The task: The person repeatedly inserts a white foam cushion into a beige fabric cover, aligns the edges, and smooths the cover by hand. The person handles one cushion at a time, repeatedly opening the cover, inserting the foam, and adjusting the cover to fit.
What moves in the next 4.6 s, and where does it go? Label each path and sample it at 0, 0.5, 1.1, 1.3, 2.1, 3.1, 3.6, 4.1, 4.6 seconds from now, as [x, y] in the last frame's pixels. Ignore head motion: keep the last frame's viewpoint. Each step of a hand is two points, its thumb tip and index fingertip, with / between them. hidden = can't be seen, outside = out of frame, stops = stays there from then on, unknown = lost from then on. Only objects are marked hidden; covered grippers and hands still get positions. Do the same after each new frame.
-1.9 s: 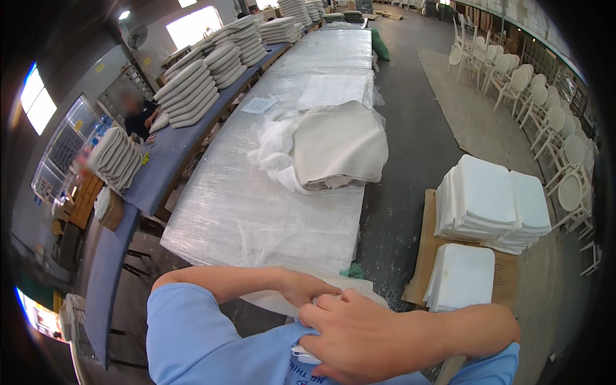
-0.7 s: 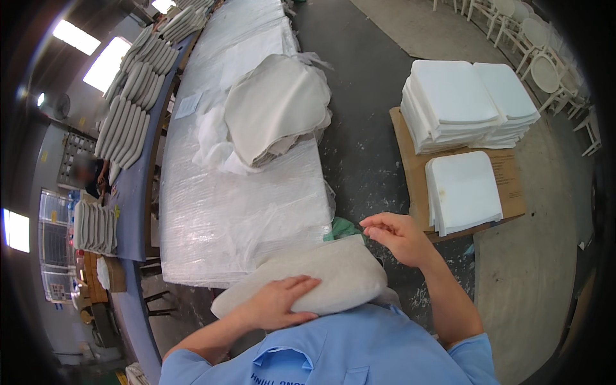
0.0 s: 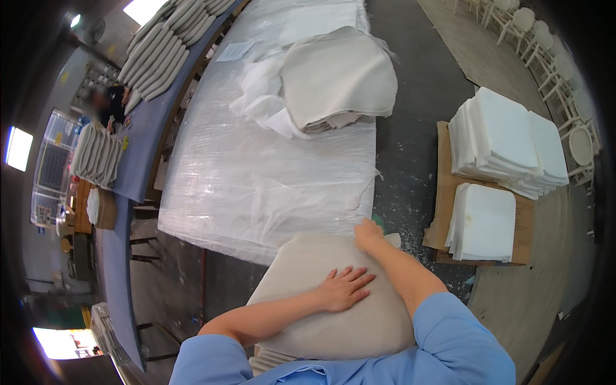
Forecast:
beige fabric-covered cushion: [332, 300] [342, 300] [344, 294] [345, 291] [336, 292] [339, 290] [335, 283] [332, 286] [338, 293]
left hand: [367, 292]/[370, 273] [337, 234]/[333, 227] [342, 224]/[338, 228] [341, 224]/[337, 227] [300, 222]/[296, 228] [295, 214]/[295, 222] [279, 230]/[273, 219] [280, 292]/[265, 268] [296, 261]/[276, 258]
right hand: [361, 234]/[360, 230] [357, 229]/[362, 225] [367, 219]/[371, 227] [363, 218]/[369, 225] [384, 222]/[389, 227] [388, 221]/[391, 226] [397, 224]/[405, 216] [379, 301]/[401, 284] [378, 260]/[406, 260]

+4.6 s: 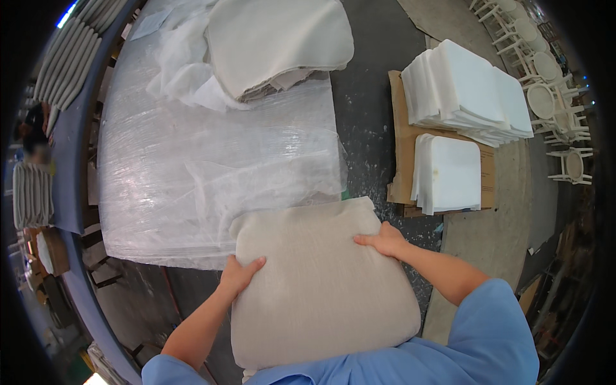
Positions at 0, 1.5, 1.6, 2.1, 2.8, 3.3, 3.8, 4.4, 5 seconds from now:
beige fabric-covered cushion: [320, 284] [309, 260] [305, 257] [312, 240] [236, 268] [239, 267] [232, 270] [245, 270] [320, 263]
left hand: [263, 260]/[239, 259] [170, 245]/[204, 238] [165, 246]/[200, 237] [171, 242]/[201, 226] [224, 294]/[218, 254] [239, 278]/[227, 243] [249, 292]/[223, 262] [303, 330]/[253, 326] [319, 283]/[300, 268]
right hand: [355, 240]/[382, 230] [442, 200]/[405, 200] [445, 193]/[403, 196] [431, 195]/[414, 200] [286, 286]/[266, 249] [296, 338]/[277, 268] [281, 324]/[244, 287] [164, 174]/[174, 169] [352, 217]/[329, 198]

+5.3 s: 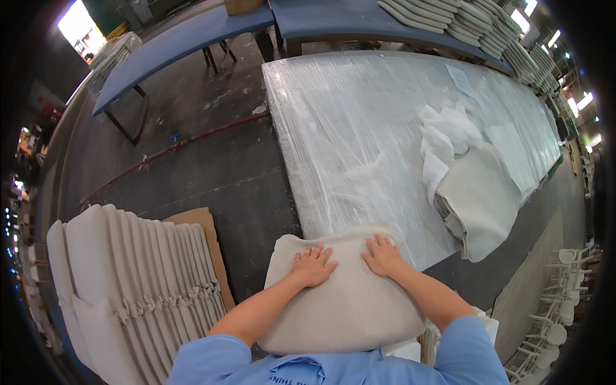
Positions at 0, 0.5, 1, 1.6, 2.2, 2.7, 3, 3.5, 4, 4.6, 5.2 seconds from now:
beige fabric-covered cushion: [342, 294] [340, 296] [339, 294] [329, 291] [331, 294] [330, 288] [329, 296] [341, 280] [379, 258] [397, 273] [405, 293]
left hand: [336, 263]/[329, 248] [332, 245]/[328, 229] [331, 235]/[324, 232] [314, 233]/[304, 237] [284, 233]/[277, 241] [287, 240]/[281, 246] [283, 245]/[276, 250] [253, 272]/[260, 267] [257, 216]/[281, 221] [398, 298]/[428, 272] [418, 312]/[419, 288]
right hand: [364, 256]/[369, 240] [358, 229]/[357, 226] [351, 227]/[354, 227] [345, 224]/[347, 228] [371, 225]/[374, 229] [372, 220]/[375, 225] [370, 224]/[373, 229] [410, 254]/[395, 259] [468, 260]/[444, 252] [457, 284]/[444, 266] [445, 294]/[425, 286]

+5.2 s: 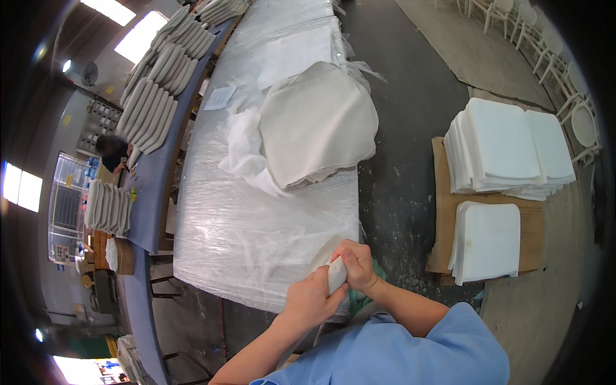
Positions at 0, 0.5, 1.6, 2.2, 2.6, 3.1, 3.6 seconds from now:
beige fabric-covered cushion: [313, 298] [325, 294] [324, 315] [310, 312] [309, 305] [311, 294] [316, 293]
left hand: [346, 288]/[328, 273] [339, 276]/[337, 270] [354, 284]/[355, 285] [356, 288]/[358, 286] [358, 276]/[360, 272] [363, 275]/[363, 272] [370, 271]/[369, 268]
right hand: [344, 249]/[336, 260] [369, 258]/[349, 268] [382, 272]/[363, 282] [391, 294]/[375, 288] [370, 291]/[356, 287] [375, 283]/[367, 281] [381, 282]/[370, 284]

